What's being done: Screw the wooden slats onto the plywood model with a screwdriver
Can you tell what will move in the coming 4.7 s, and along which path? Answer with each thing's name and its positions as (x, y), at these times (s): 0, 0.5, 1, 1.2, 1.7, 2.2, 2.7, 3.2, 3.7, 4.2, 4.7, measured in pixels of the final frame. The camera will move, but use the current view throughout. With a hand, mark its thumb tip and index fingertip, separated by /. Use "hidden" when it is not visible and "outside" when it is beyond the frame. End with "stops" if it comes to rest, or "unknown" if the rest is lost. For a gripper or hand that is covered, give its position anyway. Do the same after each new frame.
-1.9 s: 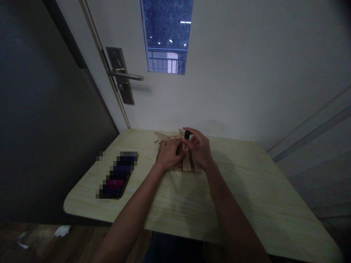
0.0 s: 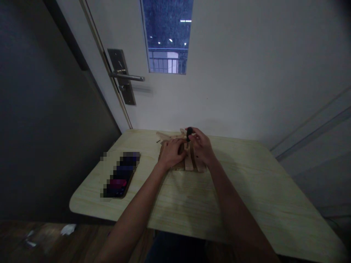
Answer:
right hand: (188, 135)/(186, 129) (185, 138)/(189, 134) (188, 139)/(191, 128) (188, 139)/(189, 130) (187, 138)/(195, 129) (190, 136)/(191, 128) stops

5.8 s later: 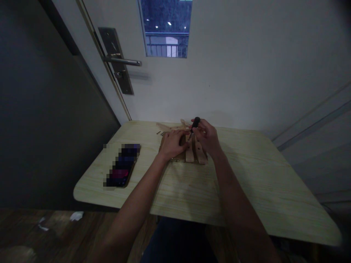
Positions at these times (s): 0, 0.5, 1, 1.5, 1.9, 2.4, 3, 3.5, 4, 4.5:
right hand: (192, 129)/(191, 123) (190, 129)/(194, 120) (195, 126)/(194, 118) (189, 128)/(193, 118) (189, 128)/(189, 118) (193, 126)/(192, 113) (189, 128)/(193, 119) (191, 127)/(191, 118) stops

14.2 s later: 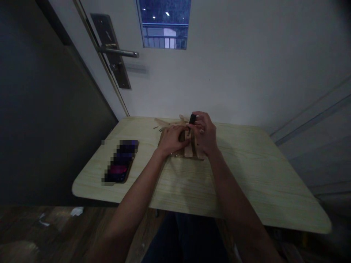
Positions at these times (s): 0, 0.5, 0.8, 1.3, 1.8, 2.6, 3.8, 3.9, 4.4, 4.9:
left hand: (188, 140)/(188, 130) (188, 139)/(188, 129) (189, 139)/(188, 128) (191, 139)/(191, 129) (192, 138)/(192, 129) (192, 140)/(190, 132) (192, 145)/(192, 130) stops
right hand: (189, 124)/(192, 115) (193, 121)/(189, 110) (191, 121)/(195, 110) (195, 122)/(196, 110) (195, 122)/(198, 110) (196, 118)/(193, 110) (197, 115)/(191, 111) (196, 116)/(191, 110) (192, 118)/(190, 110) (191, 118)/(189, 114)

